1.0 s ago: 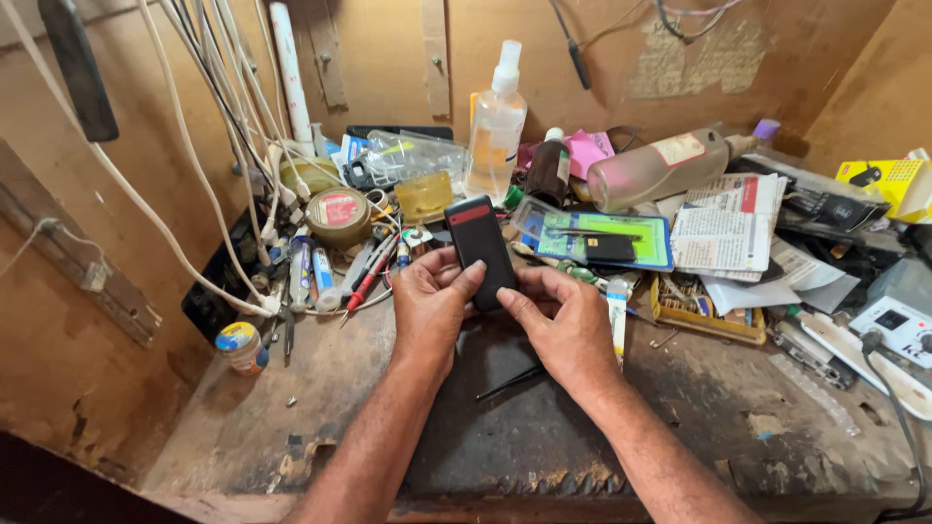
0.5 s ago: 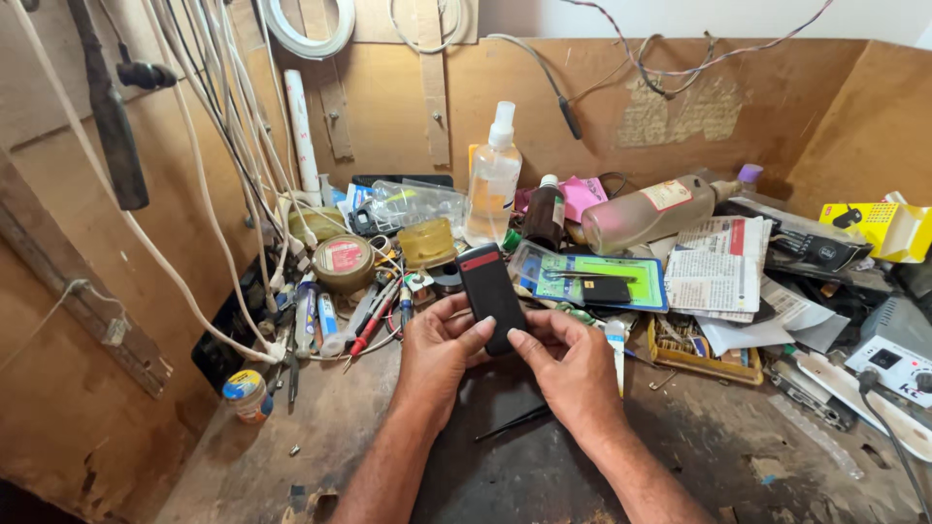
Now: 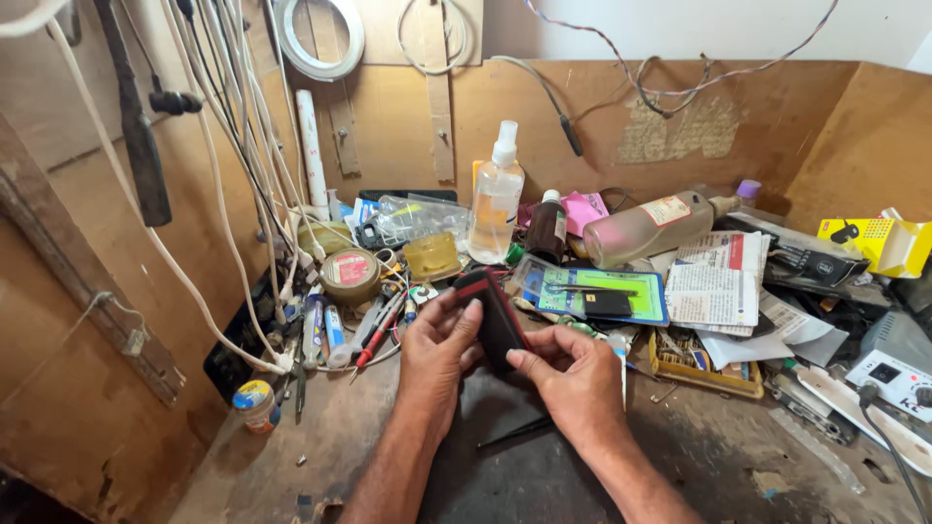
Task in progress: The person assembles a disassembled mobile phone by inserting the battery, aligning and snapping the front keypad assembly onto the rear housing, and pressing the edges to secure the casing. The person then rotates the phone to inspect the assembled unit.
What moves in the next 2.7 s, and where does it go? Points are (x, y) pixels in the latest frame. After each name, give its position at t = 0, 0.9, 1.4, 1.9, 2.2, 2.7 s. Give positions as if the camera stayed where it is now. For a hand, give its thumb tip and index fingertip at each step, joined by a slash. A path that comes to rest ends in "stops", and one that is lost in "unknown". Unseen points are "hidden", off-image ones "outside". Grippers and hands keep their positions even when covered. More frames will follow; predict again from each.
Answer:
black and red keypad mobile phone: (491, 319) (481, 325) (481, 323) (459, 305) (483, 308) (490, 305)
thin black hand tool: (515, 434) (515, 434) (519, 430) (529, 341) (550, 355) (550, 355)
left hand: (474, 306)/(473, 288) (478, 302)/(480, 287) (458, 300)/(473, 290) (502, 300)/(434, 272) (509, 329)/(453, 274) (519, 322)/(481, 286)
right hand: (512, 357)/(518, 345) (500, 361)/(514, 342) (533, 433)/(537, 410) (552, 349)/(551, 336) (570, 337)/(574, 317) (766, 344)/(728, 328)

